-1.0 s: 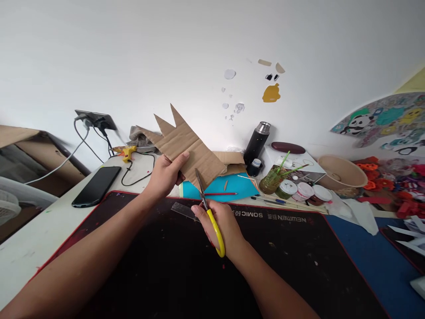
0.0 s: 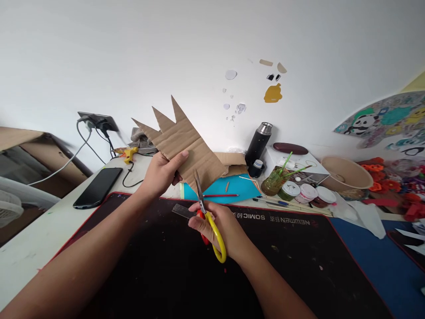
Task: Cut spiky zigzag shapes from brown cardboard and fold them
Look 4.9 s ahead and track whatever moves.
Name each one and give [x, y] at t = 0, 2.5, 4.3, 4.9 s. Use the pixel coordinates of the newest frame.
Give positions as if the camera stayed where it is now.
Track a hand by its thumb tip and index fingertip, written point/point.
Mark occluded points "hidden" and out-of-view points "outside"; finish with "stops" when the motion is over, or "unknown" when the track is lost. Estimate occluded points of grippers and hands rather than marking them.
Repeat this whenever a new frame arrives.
spiky brown cardboard piece: [187, 148] [194, 148] [175, 140] [186, 156]
scissors with yellow and red handles: [209, 221] [208, 216] [198, 230] [226, 209]
left hand: [189, 153]/[182, 164] [196, 157]/[187, 173] [177, 143]/[172, 153] [185, 151]/[187, 153]
right hand: [183, 219]/[190, 212] [196, 207]/[199, 222] [178, 222]/[185, 232] [219, 186]/[211, 195]

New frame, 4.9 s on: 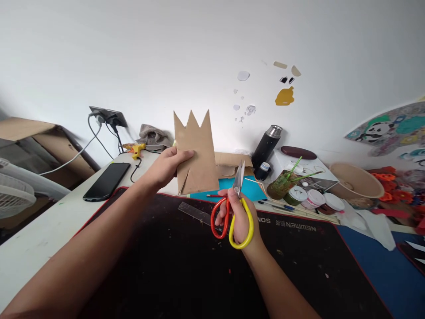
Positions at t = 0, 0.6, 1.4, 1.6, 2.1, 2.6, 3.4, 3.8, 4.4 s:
spiky brown cardboard piece: [195, 155] [208, 170] [184, 145] [191, 151] [197, 154] stops
scissors with yellow and red handles: [234, 211] [228, 216] [210, 227] [210, 227] [211, 225] stops
left hand: [195, 151]/[196, 152] [203, 157]/[196, 167] [177, 135]/[178, 140] [186, 141]/[184, 147] [193, 145]/[189, 153] [191, 143]/[188, 151] stops
right hand: [228, 187]/[219, 195] [215, 193]/[216, 208] [190, 221]/[190, 222] [189, 220]/[190, 223] [189, 219]/[192, 222] [190, 219]/[193, 222] [192, 216]/[194, 222] stops

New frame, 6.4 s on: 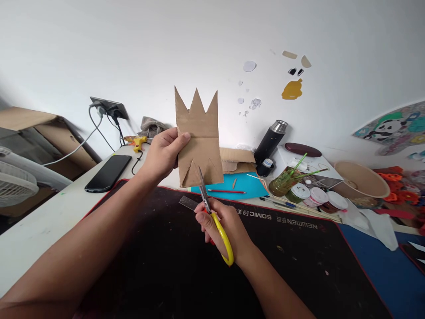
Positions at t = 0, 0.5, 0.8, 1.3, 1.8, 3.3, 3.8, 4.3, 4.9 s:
right hand: [190, 213]/[196, 216] [191, 214]/[196, 216] [189, 215]/[195, 216] [190, 215]/[196, 216] [192, 213]/[196, 216] [192, 212]/[197, 218] [196, 208]/[199, 221] [199, 206]/[203, 223] [195, 209]/[200, 220]

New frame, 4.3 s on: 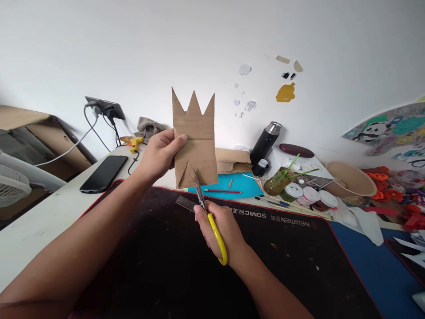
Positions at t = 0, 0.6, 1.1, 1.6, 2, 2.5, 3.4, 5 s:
spiky brown cardboard piece: hidden [194, 145] [194, 145] [195, 149] [195, 150] [196, 151] [196, 155] [196, 150]
right hand: [195, 206]/[199, 222] [191, 209]/[197, 219] [182, 217]/[193, 216] [191, 207]/[198, 221] [194, 209]/[203, 221] [190, 209]/[199, 221] [188, 211]/[195, 218] [181, 223]/[192, 214]

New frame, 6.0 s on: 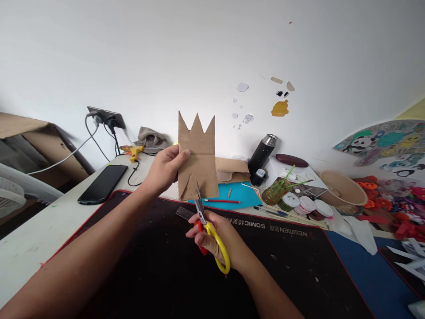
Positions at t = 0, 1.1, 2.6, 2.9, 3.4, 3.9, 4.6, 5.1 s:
spiky brown cardboard piece: [197, 159] [203, 163] [203, 164] [203, 165] [202, 163] [203, 165] stops
left hand: [192, 151]/[191, 157] [199, 156]/[195, 163] [200, 157]/[198, 162] [203, 158]/[200, 163] [201, 156]/[196, 163] [204, 158]/[197, 166] [205, 159]/[200, 165] [205, 160]/[201, 165]

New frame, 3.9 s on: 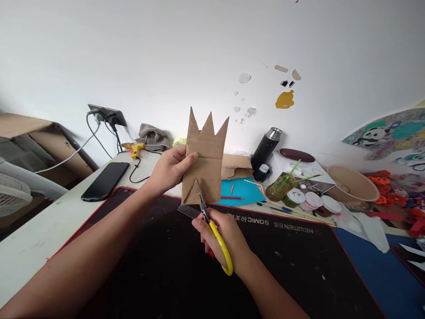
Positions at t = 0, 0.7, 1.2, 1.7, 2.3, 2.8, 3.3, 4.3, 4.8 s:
spiky brown cardboard piece: [203, 160] [205, 161] [206, 162] [205, 162] [205, 163] [208, 166] stops
left hand: [203, 153]/[197, 162] [204, 154]/[201, 161] [205, 155]/[201, 161] [204, 156]/[201, 161] [204, 157]/[200, 163] [207, 158]/[206, 163] stops
right hand: [192, 219]/[198, 228] [196, 216]/[204, 231] [197, 217]/[208, 232] [198, 217]/[208, 232] [191, 220]/[197, 229] [194, 215]/[201, 228] stops

